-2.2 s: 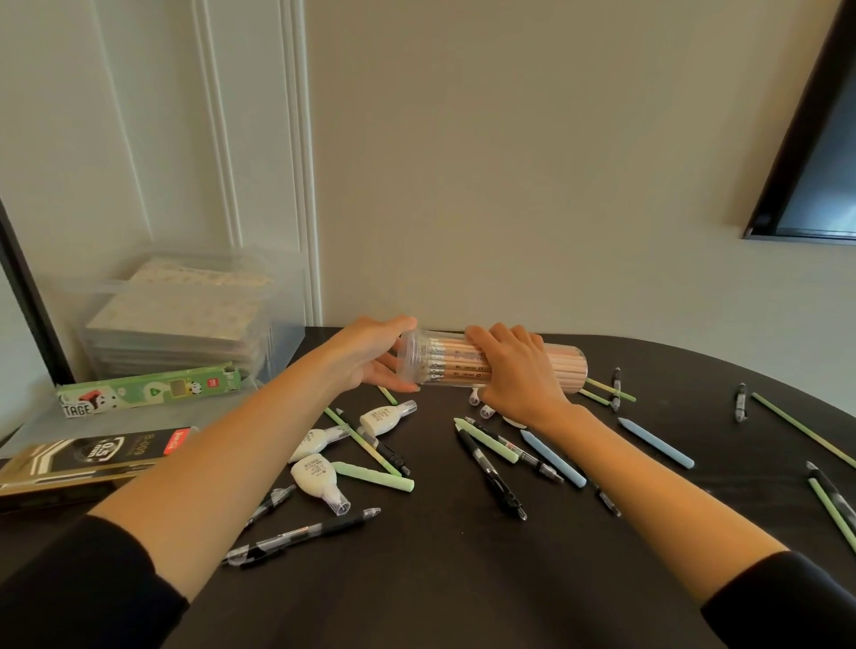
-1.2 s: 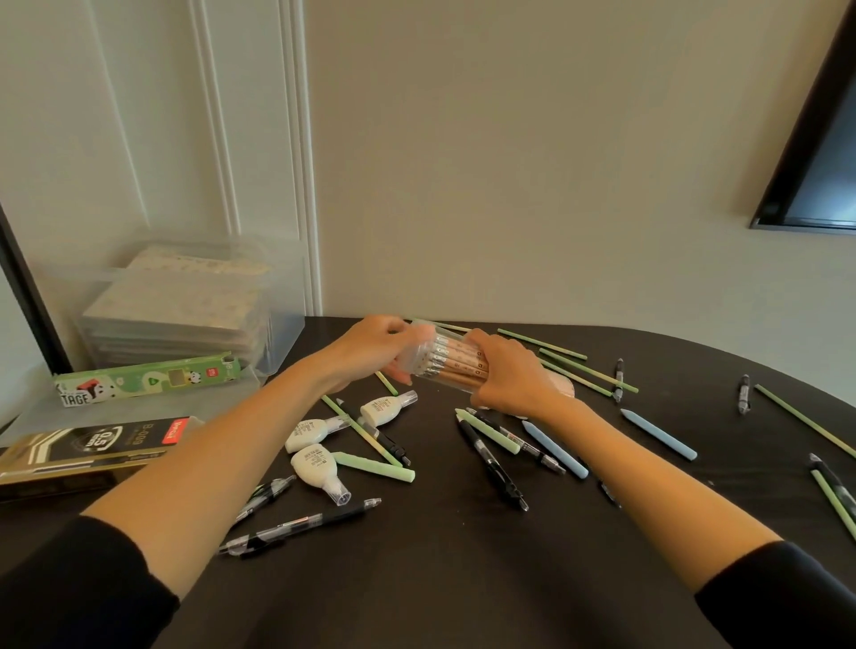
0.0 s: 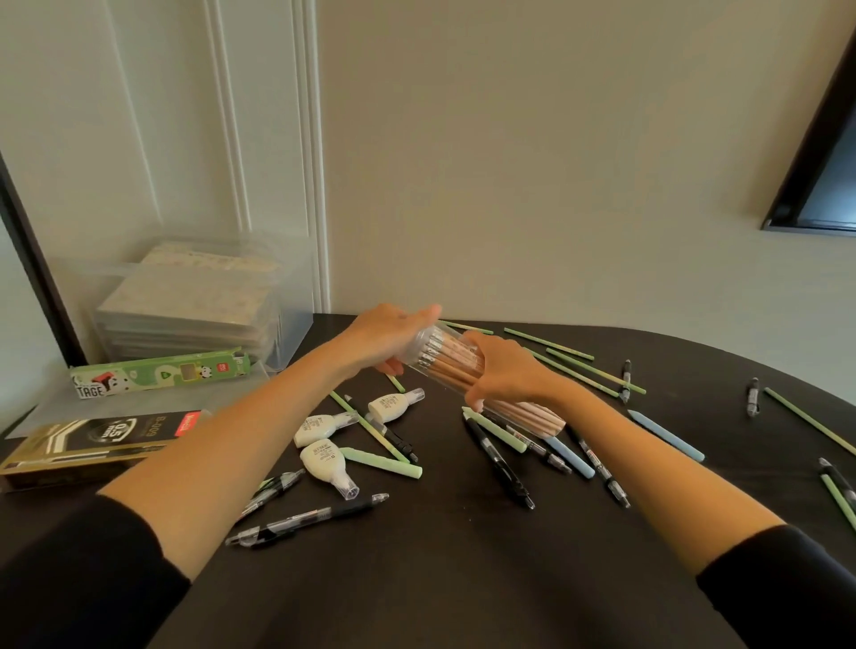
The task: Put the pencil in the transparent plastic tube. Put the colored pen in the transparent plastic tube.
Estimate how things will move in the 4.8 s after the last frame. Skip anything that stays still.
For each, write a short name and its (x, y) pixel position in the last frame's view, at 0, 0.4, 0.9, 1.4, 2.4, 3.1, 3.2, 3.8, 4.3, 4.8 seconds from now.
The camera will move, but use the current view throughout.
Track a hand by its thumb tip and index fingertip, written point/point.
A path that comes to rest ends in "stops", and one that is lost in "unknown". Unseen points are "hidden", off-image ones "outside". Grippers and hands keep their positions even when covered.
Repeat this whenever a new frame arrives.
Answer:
clear tube of pink pencils: (484, 383) (461, 351) (367, 233) (254, 204) (216, 290) (191, 291) stops
flat transparent pen case: hidden hidden hidden (133, 395) (133, 395) (157, 398) (160, 398) (179, 400) (256, 335) (390, 379)
left hand: (440, 305)/(427, 336) (401, 257)/(404, 283) (353, 220)/(352, 235) (204, 232)/(226, 208) (165, 271)/(194, 271) (237, 333)/(247, 335) (211, 358)/(234, 350) (194, 415)/(232, 384) (296, 296)/(284, 267) (373, 340)/(369, 339)
right hand: (466, 404)/(451, 355) (424, 371)/(420, 328) (364, 194)/(364, 212) (293, 182)/(299, 194) (250, 282)/(258, 285) (339, 318)/(342, 299) (331, 339)/(334, 318) (316, 368)/(320, 340) (337, 375)/(326, 342) (434, 372)/(422, 389)

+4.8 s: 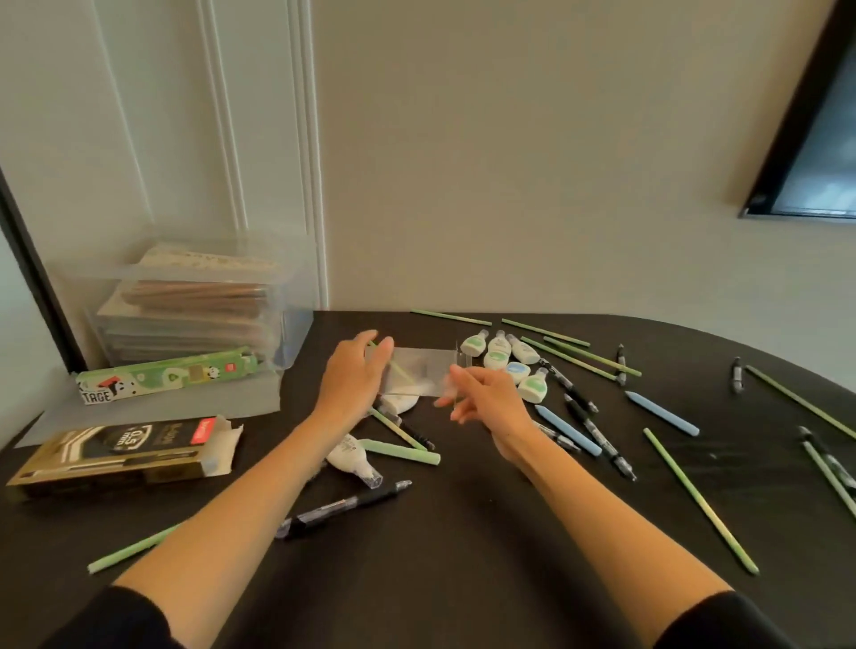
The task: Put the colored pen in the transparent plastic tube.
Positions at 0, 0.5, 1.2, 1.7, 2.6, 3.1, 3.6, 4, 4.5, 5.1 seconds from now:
flat transparent pen case: (412, 372) (490, 411) (471, 406) (374, 388) (410, 405) (417, 408) (412, 408) (410, 403) (415, 412) (427, 417)
pastel green pen: (400, 451) (400, 451) (399, 453) (398, 455) (502, 370) (484, 386) (453, 402) (437, 408) (434, 416) (443, 425)
left hand: (392, 336)/(385, 335) (515, 427)/(507, 360) (503, 418)/(487, 369) (415, 378)/(392, 335) (449, 396)/(437, 342) (460, 399)/(447, 345) (453, 400)/(440, 347) (451, 395)/(436, 340) (456, 400)/(446, 346) (465, 409)/(460, 353)
right hand: (451, 364)/(440, 381) (497, 403)/(482, 402) (489, 394)/(478, 386) (412, 462)/(421, 450) (486, 371)/(478, 370) (468, 390)/(460, 387) (480, 373)/(463, 373) (467, 386)/(464, 390) (518, 372)/(502, 375) (498, 418)/(511, 413)

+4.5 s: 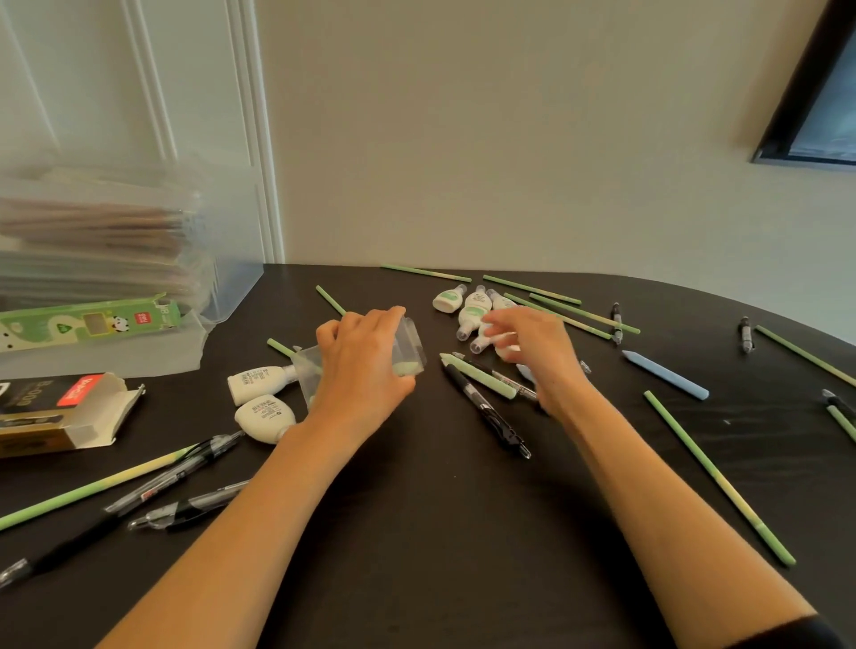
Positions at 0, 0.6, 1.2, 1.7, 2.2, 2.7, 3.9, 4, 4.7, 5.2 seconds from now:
flat transparent pen case: (358, 364) (372, 370) (374, 368) (373, 367) (368, 368) (387, 374) (401, 375) (400, 374) (446, 373) (493, 376)
pastel green pen: (388, 372) (399, 383) (399, 380) (398, 379) (398, 378) (420, 385) (430, 389) (429, 388) (478, 381) (529, 386)
pastel green pen: (479, 376) (479, 375) (484, 322) (423, 355) (396, 368) (419, 372) (431, 377) (431, 376) (486, 370) (540, 375)
pastel blue pen: (561, 396) (561, 396) (561, 396) (561, 396) (561, 396) (557, 393) (449, 357) (441, 360) (484, 354) (536, 360)
left hand: (416, 353)/(404, 286) (427, 364)/(421, 295) (432, 362)/(418, 290) (433, 358)/(418, 291) (427, 359)/(413, 290) (444, 363)/(430, 300) (459, 374)/(443, 310) (461, 375)/(442, 307) (498, 370)/(494, 308) (544, 373)/(542, 308)
right hand: (494, 319)/(474, 324) (470, 378)/(486, 373) (472, 325)/(495, 295) (459, 327)/(436, 327) (457, 344)/(416, 357) (532, 370)/(542, 376) (465, 350)/(462, 326) (460, 353)/(466, 333) (613, 347)/(591, 336) (681, 380)/(686, 382)

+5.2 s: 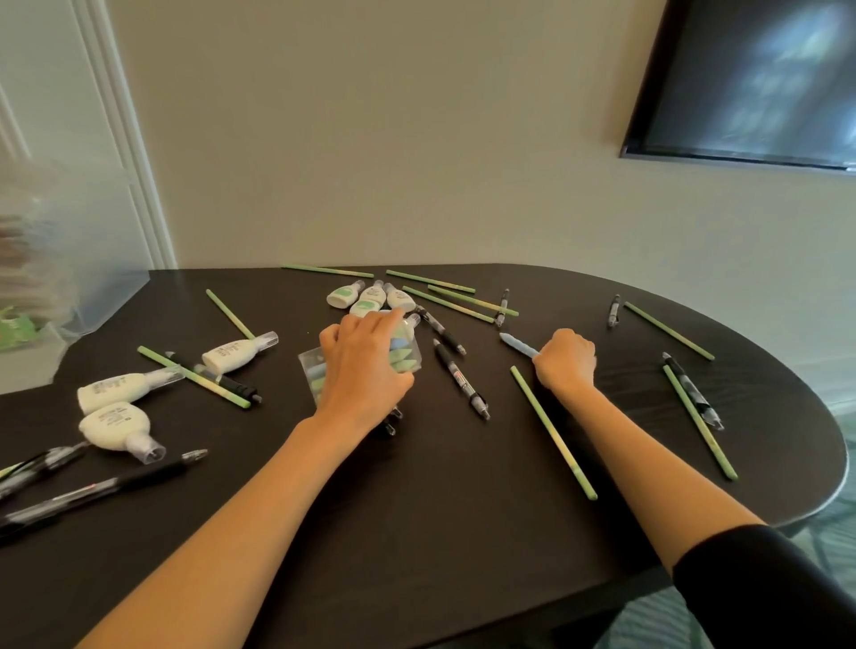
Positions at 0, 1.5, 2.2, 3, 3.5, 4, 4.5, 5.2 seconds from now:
flat transparent pen case: (360, 363) (291, 354) (294, 356) (293, 354) (343, 328) (334, 333) (311, 311) (324, 350)
pastel green pen: (391, 369) (319, 360) (318, 363) (318, 364) (352, 342) (340, 348) (322, 323) (334, 365)
pastel green pen: (389, 357) (313, 352) (313, 354) (312, 354) (349, 330) (337, 337) (317, 314) (325, 359)
pastel blue pen: (389, 344) (290, 338) (290, 341) (288, 341) (329, 315) (316, 323) (289, 303) (296, 335)
pastel blue pen: (532, 355) (328, 309) (307, 332) (307, 332) (340, 307) (329, 314) (304, 298) (310, 332)
left hand: (408, 357)/(403, 296) (345, 353)/(318, 297) (351, 355)/(322, 293) (353, 357)/(299, 273) (315, 317)/(300, 310) (298, 318)/(303, 314) (278, 307)/(272, 296) (328, 326)/(324, 292)
right hand: (545, 353)/(551, 355) (329, 303)/(349, 281) (323, 314)/(329, 302) (330, 317)/(315, 314) (384, 301)/(379, 292) (374, 306)/(364, 301) (376, 287)/(376, 269) (379, 289)/(360, 269)

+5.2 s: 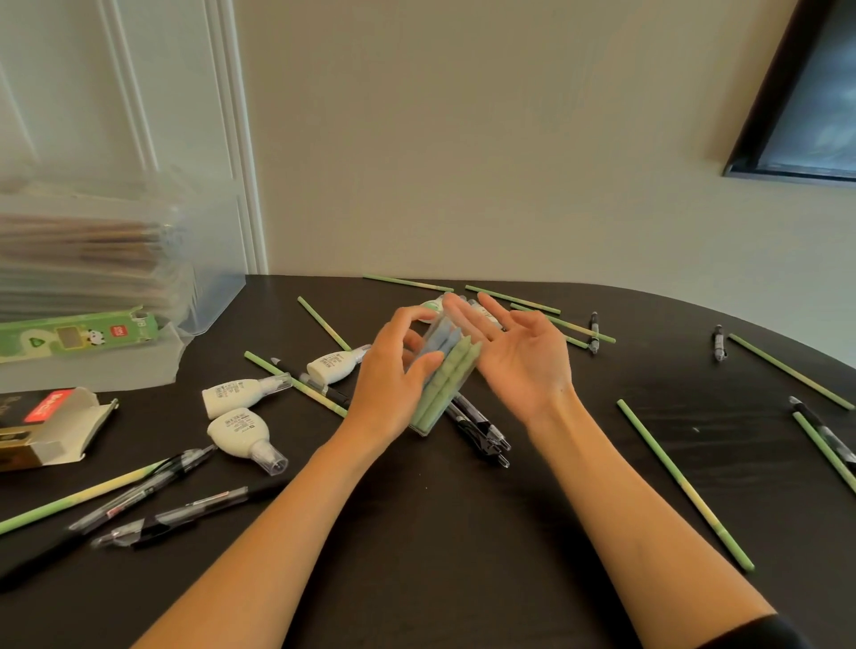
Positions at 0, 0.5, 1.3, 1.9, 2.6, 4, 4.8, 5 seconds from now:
flat transparent pen case: (439, 372) (428, 364) (438, 372) (430, 374) (425, 375) (201, 203) (157, 205) (165, 222)
pastel green pen: (448, 388) (440, 377) (452, 382) (442, 385) (437, 386) (207, 214) (163, 219) hidden
pastel green pen: (439, 381) (430, 375) (440, 379) (430, 380) (427, 382) (205, 203) (161, 210) hidden
pastel blue pen: (432, 359) (422, 359) (429, 368) (419, 367) (417, 369) (203, 192) (156, 201) hidden
pastel blue pen: (424, 352) (414, 352) (421, 359) (411, 358) (409, 359) (201, 184) (154, 192) hidden
left hand: (442, 346)/(443, 313) (423, 342)/(431, 302) (436, 341)/(424, 309) (422, 340)/(407, 318) (418, 341)/(398, 320) (136, 168)/(151, 164) (89, 175)/(105, 174) (107, 191)/(119, 182)
right hand: (497, 312)/(471, 289) (455, 317)/(434, 309) (450, 320)/(440, 310) (434, 325)/(426, 312) (433, 328)/(418, 309) (230, 178)/(226, 178) (181, 184)/(177, 182) (195, 213)/(197, 211)

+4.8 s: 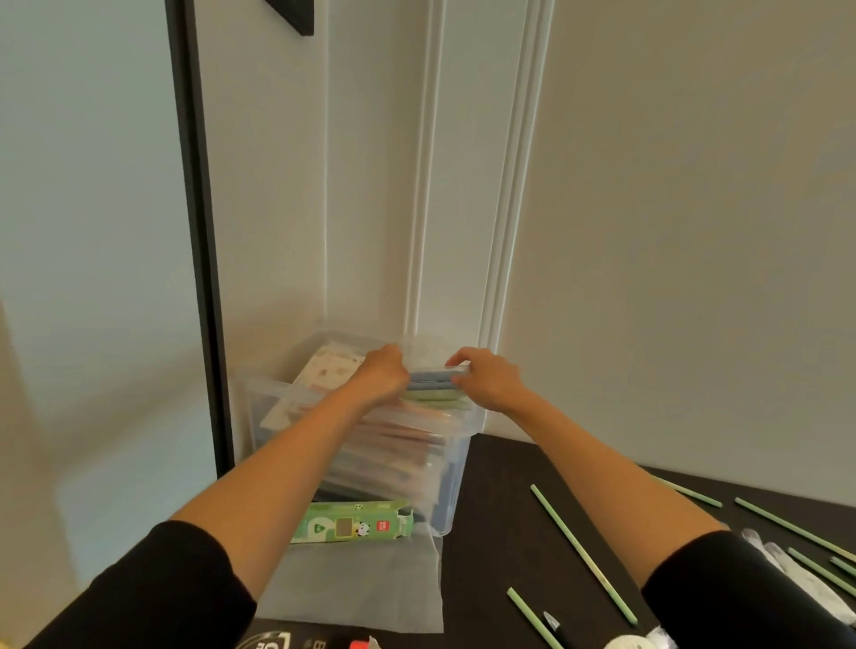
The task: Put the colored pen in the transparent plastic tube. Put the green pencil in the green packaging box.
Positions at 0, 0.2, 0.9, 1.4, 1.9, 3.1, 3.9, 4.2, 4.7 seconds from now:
green panda pencil box: (334, 522) (334, 522) (334, 522) (318, 521) (347, 510) outside outside (583, 603) (346, 606)
left hand: (390, 366)/(393, 356) (397, 377)/(399, 360) (432, 381)/(438, 358) (351, 537)/(362, 500) (377, 514)/(393, 495) outside outside/(715, 620) outside/(686, 606) (524, 611)/(470, 542)
right hand: (455, 371)/(447, 364) (458, 395)/(455, 389) (524, 433)/(524, 399) (491, 578)/(490, 534) (484, 541)/(474, 525) outside outside/(688, 608) outside/(685, 576) outside

